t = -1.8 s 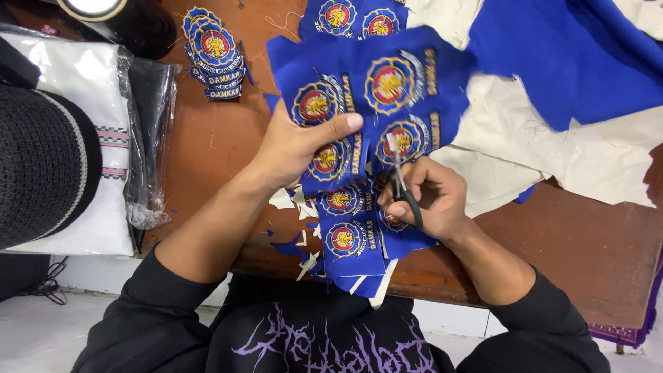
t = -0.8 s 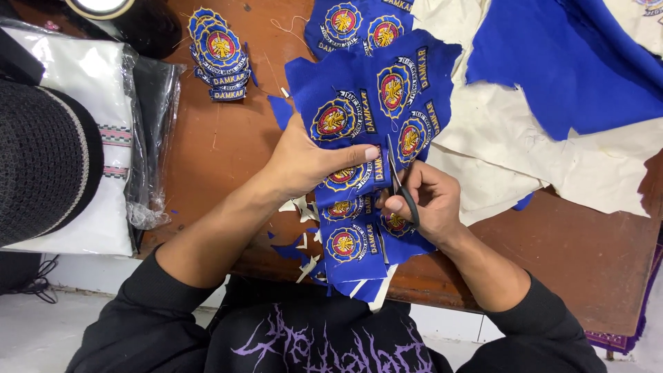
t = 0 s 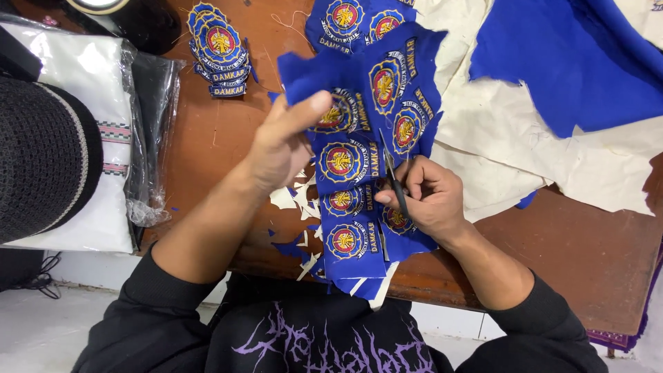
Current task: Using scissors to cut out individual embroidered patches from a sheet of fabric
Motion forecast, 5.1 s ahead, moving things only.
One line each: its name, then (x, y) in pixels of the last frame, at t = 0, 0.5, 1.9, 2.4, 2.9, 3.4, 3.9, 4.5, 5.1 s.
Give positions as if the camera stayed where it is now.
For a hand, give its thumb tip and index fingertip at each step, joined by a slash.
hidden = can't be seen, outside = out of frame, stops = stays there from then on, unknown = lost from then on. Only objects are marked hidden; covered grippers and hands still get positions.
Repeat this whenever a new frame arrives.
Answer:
blue fabric sheet with embroidered patches: (373, 140) (374, 149) (374, 138) (373, 138) (367, 143) (369, 146) (368, 145) (364, 151) (366, 155)
left hand: (330, 100)/(347, 74) (342, 173)/(360, 100) (354, 117)/(358, 90) (365, 122)/(360, 94) (369, 124)/(358, 100) (357, 121)/(346, 94) (359, 119)/(352, 100) (365, 123)/(354, 121) (367, 124)/(350, 123)
right hand: (381, 192)/(418, 201) (374, 185)/(410, 203) (383, 196)/(414, 199) (384, 195)/(416, 197) (380, 195)/(415, 195) (377, 204)/(414, 196) (379, 202)/(415, 194) (377, 209)/(413, 198) (376, 210)/(414, 197)

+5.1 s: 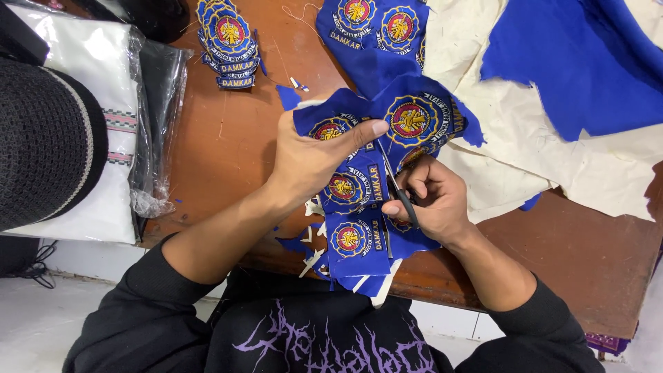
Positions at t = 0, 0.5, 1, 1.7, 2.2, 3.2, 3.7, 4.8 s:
blue fabric sheet with embroidered patches: (381, 151) (382, 151) (379, 150) (380, 152) (374, 158) (377, 168) (378, 171) (383, 171)
left hand: (384, 121)/(366, 118) (383, 120)/(346, 137) (379, 115)/(369, 95) (244, 31)/(334, 124) (348, 142)/(370, 116) (360, 174)/(393, 123) (370, 178)/(401, 124) (380, 183)/(408, 124)
right hand: (385, 208)/(423, 196) (385, 205)/(423, 194) (384, 207)/(424, 195) (383, 207)/(425, 195) (376, 214)/(418, 199) (391, 220)/(431, 197) (391, 217)/(433, 194) (391, 210)/(433, 187)

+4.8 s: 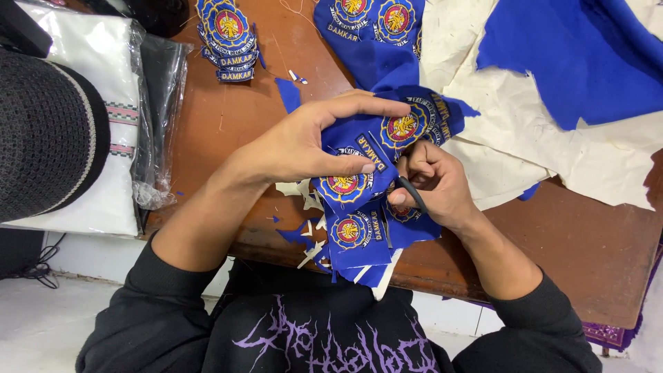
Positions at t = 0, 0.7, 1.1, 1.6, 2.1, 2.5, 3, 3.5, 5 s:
black-handled scissors: (403, 182) (402, 176) (401, 176) (401, 177) (398, 179) (398, 179) (418, 143) (414, 145) (356, 275)
blue fabric sheet with embroidered patches: (381, 162) (381, 168) (381, 169) (381, 170) (384, 170) (384, 170) (418, 130) (418, 130) (389, 183)
blue strip of five embroidered patches: hidden hidden hidden hidden hidden hidden (351, 150) (353, 159) (328, 99)
left hand: (376, 168)/(403, 109) (379, 180)/(412, 123) (377, 184)/(411, 121) (380, 185)/(410, 117) (382, 195)/(416, 128) (382, 195)/(414, 122) (350, 95)/(316, 24) (343, 99)/(338, 61) (316, 56)/outside
right hand: (389, 198)/(430, 175) (394, 196)/(433, 175) (394, 195)/(432, 173) (391, 198)/(437, 183) (388, 198)/(447, 187) (389, 199)/(445, 187) (399, 158)/(426, 166) (404, 163)/(432, 154) (365, 288)/(381, 269)

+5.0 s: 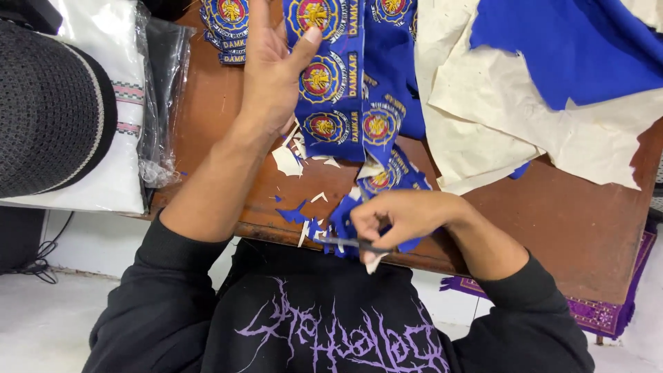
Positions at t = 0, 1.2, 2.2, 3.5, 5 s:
black-handled scissors: (357, 243) (384, 159) (361, 209) (418, 110) hidden
blue fabric sheet with embroidered patches: (388, 155) (389, 117) (389, 117) (391, 100) (403, 122)
blue strip of five embroidered patches: (329, 73) (323, 59) (269, 42) (319, 73) (478, 60)
left hand: (318, 28)/outside (296, 19)/outside (254, 5)/outside (309, 41)/(324, 47) (381, 119)/(374, 107)
right hand: (366, 256)/(382, 238) (401, 166)/(378, 192) (371, 228)/(392, 213) (339, 176)/(393, 106) (583, 23)/(584, 46)

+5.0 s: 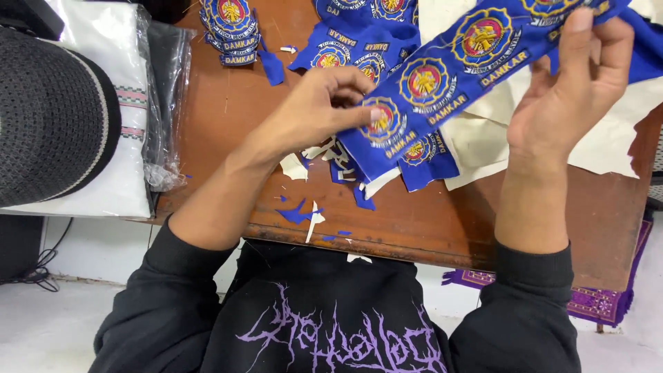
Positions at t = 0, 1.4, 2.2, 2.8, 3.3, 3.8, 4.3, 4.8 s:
blue strip of five embroidered patches: (479, 54) (448, 34) (440, 37) stops
left hand: (384, 115)/(377, 103) (378, 68)/(363, 55) (389, 80)/(373, 57) (391, 85)/(371, 56) (388, 82)/(367, 57) (386, 80)/(369, 58) (385, 84)/(368, 61) (381, 85)/(367, 63)
right hand: (581, 15)/(582, 37) (400, 168)/(367, 142) (394, 157)/(382, 116) (389, 158)/(384, 119) (382, 158)/(380, 122) stops

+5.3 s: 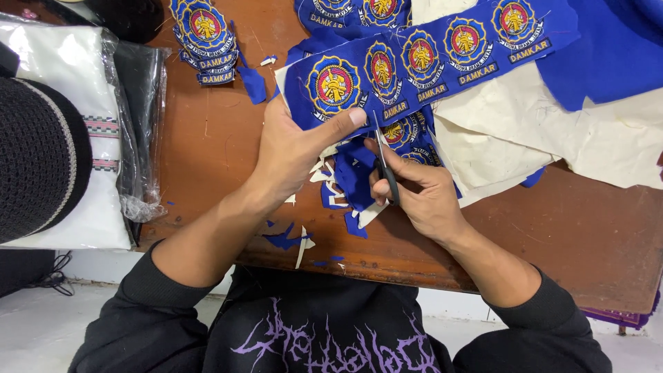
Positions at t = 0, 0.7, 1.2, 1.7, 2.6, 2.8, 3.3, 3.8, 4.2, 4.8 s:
blue strip of five embroidered patches: (422, 61) (421, 61) (422, 65) (423, 65) (419, 69) (420, 67) (420, 67) (420, 67) (419, 67) (421, 77)
left hand: (366, 111)/(346, 83) (365, 98)/(345, 75) (376, 114)/(356, 88) (374, 111)/(355, 90) (361, 110)/(350, 90) (363, 109)/(351, 92) (366, 115)/(355, 97) (368, 111)/(356, 101) (368, 116)/(355, 104) (373, 124)/(365, 103)
right hand: (373, 185)/(370, 148) (371, 187)/(367, 150) (371, 185)/(368, 147) (375, 183)/(371, 149) (375, 186)/(368, 150) (378, 184)/(364, 153) (385, 184)/(368, 159) (383, 184)/(369, 154) (380, 183)/(370, 174) (383, 188)/(384, 167)

